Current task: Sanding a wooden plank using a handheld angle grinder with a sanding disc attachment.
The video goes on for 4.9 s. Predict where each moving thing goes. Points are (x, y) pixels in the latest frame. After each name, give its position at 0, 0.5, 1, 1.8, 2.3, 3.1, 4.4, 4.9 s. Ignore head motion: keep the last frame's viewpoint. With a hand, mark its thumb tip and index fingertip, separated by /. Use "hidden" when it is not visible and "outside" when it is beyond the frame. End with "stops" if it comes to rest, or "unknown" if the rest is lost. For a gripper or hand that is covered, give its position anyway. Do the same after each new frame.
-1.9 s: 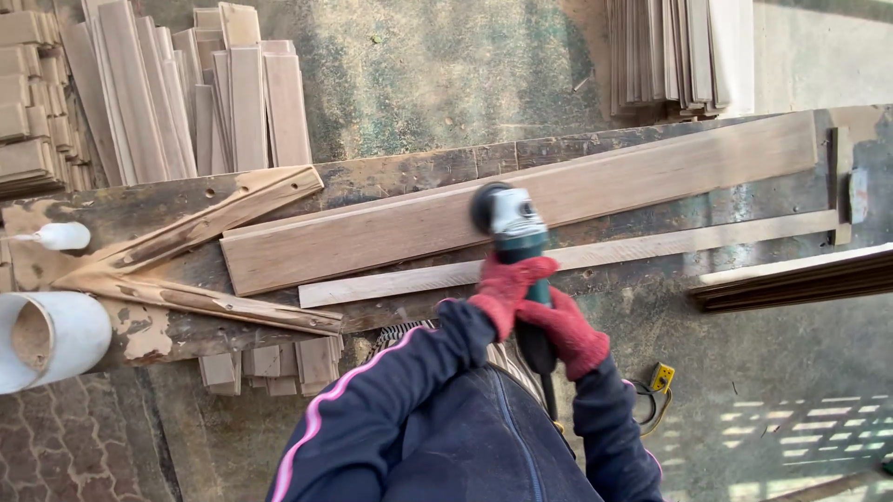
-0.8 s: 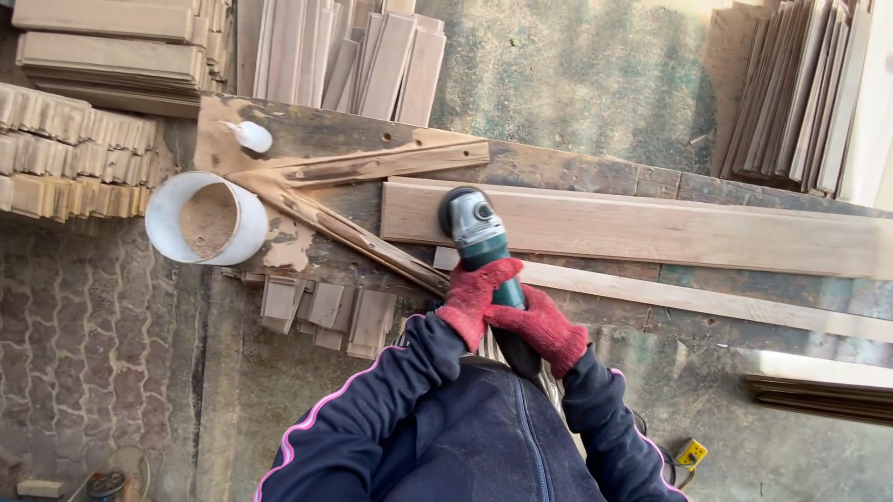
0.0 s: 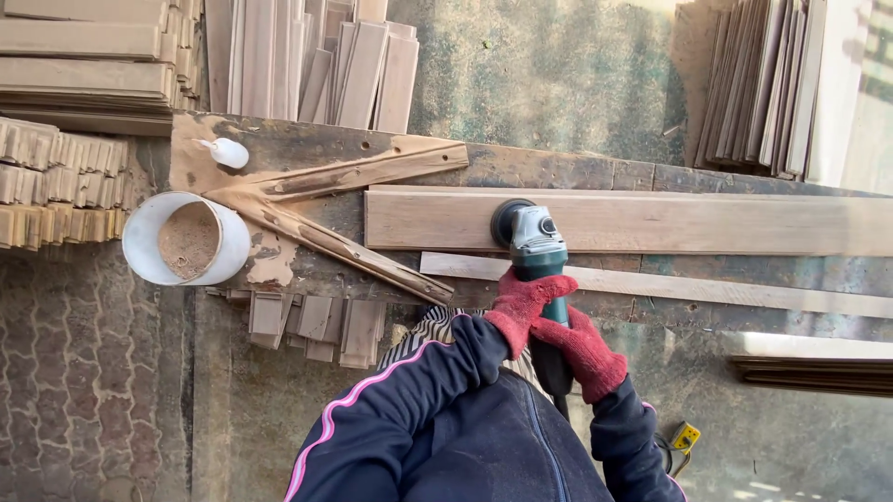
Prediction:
teal angle grinder with sanding disc: (539, 268) (425, 256) (547, 249) (674, 268) (685, 273) (711, 271) (498, 279) (633, 269)
left hand: (565, 278)/(544, 267) (444, 258)/(430, 261) (568, 258)/(544, 251) (688, 276)/(652, 263) (703, 281)/(666, 268) (728, 284)/(694, 270) (530, 271)/(501, 272) (652, 275)/(624, 259)
right hand: (516, 327)/(528, 321) (422, 317)/(438, 302) (547, 301)/(550, 293) (683, 320)/(678, 313) (687, 321)/(684, 316) (713, 322)/(711, 316) (511, 336)/(516, 319) (626, 324)/(628, 318)

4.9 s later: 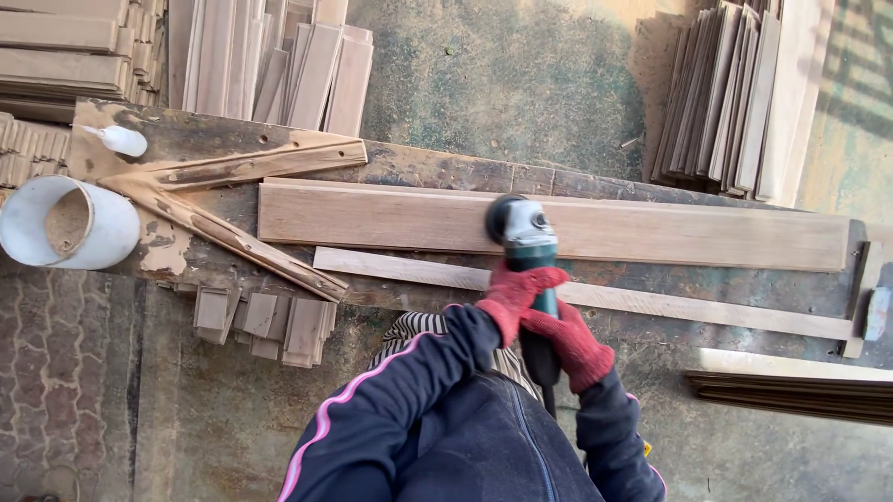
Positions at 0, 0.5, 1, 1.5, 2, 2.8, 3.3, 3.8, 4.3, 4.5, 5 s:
teal angle grinder with sanding disc: (530, 265) (505, 272) (434, 279) (516, 275) (373, 266) (393, 260) (432, 253) (542, 271) (395, 252) (366, 266) (510, 262)
left hand: (554, 272)/(534, 257) (528, 281)/(511, 269) (464, 284)/(449, 277) (533, 283)/(521, 267) (405, 265)/(388, 266) (416, 263)/(405, 258) (458, 259)/(442, 250) (553, 290)/(547, 277) (421, 260)/(410, 252) (396, 265)/(379, 265) (534, 270)/(507, 258)
right hand: (509, 321)/(519, 316) (484, 332)/(495, 324) (417, 339)/(434, 325) (480, 328)/(490, 326) (361, 328)/(382, 311) (376, 317)/(394, 303) (409, 311)/(425, 299) (541, 322)/(531, 320) (376, 315)/(392, 300) (352, 323)/(372, 303) (495, 314)/(503, 306)

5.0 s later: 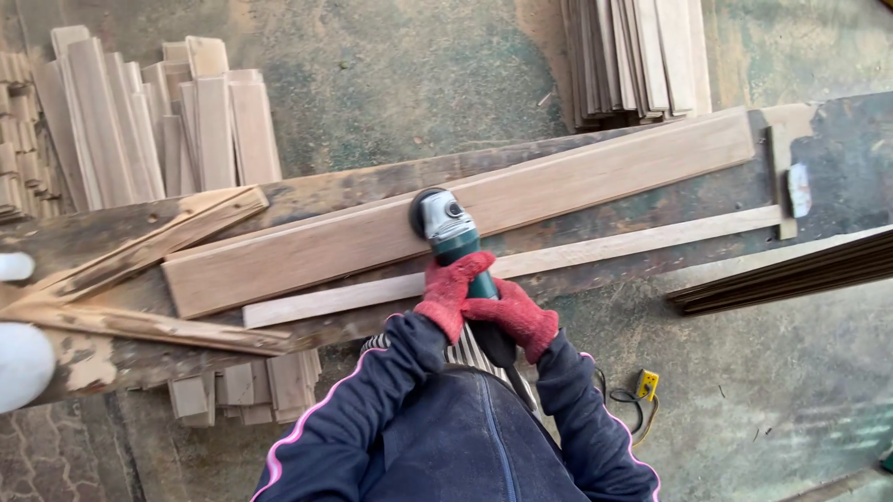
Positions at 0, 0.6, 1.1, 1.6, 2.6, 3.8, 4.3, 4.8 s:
teal angle grinder with sanding disc: (459, 252) (591, 224) (534, 246) (442, 268) (573, 244) (381, 307) (328, 332) (384, 295)
long wide wooden plank: (472, 208) (472, 208) (472, 208) (472, 208) (472, 208) (472, 208) (453, 213) (502, 211)
left hand: (486, 254)/(461, 247) (611, 232)/(584, 221) (557, 254)/(535, 246) (469, 271)/(448, 266) (595, 247)/(571, 235) (402, 292)/(395, 286) (360, 321)/(357, 294) (400, 289)/(391, 274)
right hand: (453, 312)/(463, 300) (578, 278)/(582, 273) (519, 305)/(526, 300) (435, 336)/(444, 316) (563, 300)/(566, 285) (436, 274)/(451, 250) (463, 195)/(491, 151) (492, 259)/(503, 222)

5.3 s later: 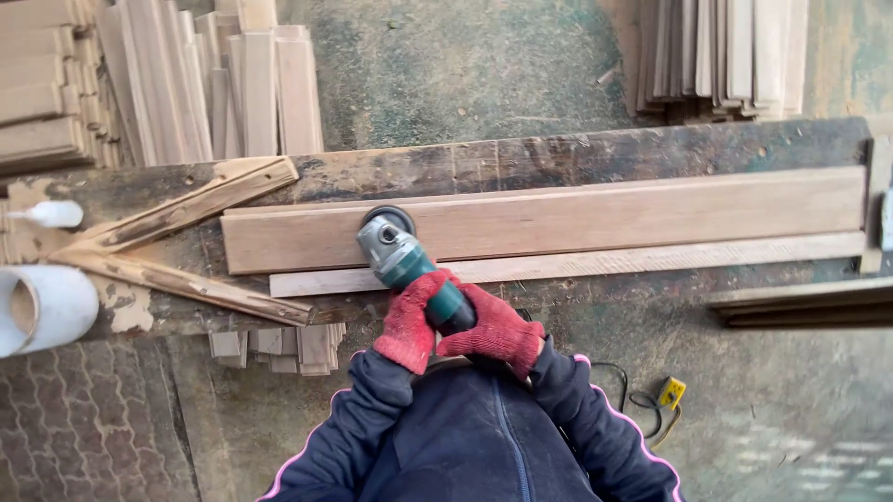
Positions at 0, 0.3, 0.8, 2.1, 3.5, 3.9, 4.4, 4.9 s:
teal angle grinder with sanding disc: (417, 278) (453, 264) (571, 261) (428, 272) (612, 244) (637, 259) (511, 275) (355, 280)
left hand: (443, 276)/(437, 269) (482, 268)/(465, 258) (596, 280)/(581, 258) (459, 275)/(445, 264) (631, 256)/(604, 241) (661, 272)/(631, 255) (537, 287)/(518, 269) (388, 277)/(379, 273)
right hand: (425, 356)/(438, 296) (451, 347)/(467, 301) (567, 329)/(564, 311) (414, 344)/(431, 317) (598, 304)/(607, 288) (612, 320)/(623, 308) (486, 340)/(501, 327) (344, 348)/(366, 316)

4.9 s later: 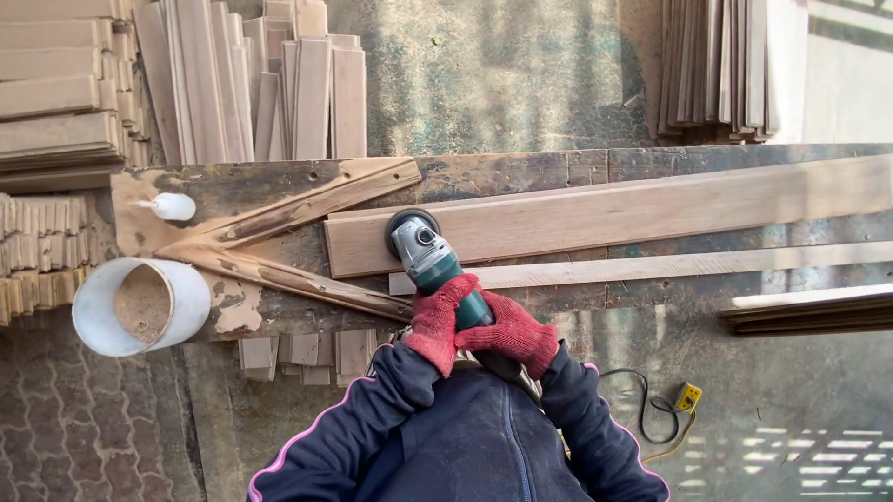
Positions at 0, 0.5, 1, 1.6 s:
teal angle grinder with sanding disc: (442, 279) (490, 269) (503, 260) (522, 264)
left hand: (476, 276)/(454, 274) (512, 273)/(492, 263) (529, 267)/(508, 257) (548, 278)/(533, 268)
right hand: (449, 348)/(458, 315) (478, 337)/(490, 314) (491, 328)/(503, 308) (525, 333)/(520, 305)

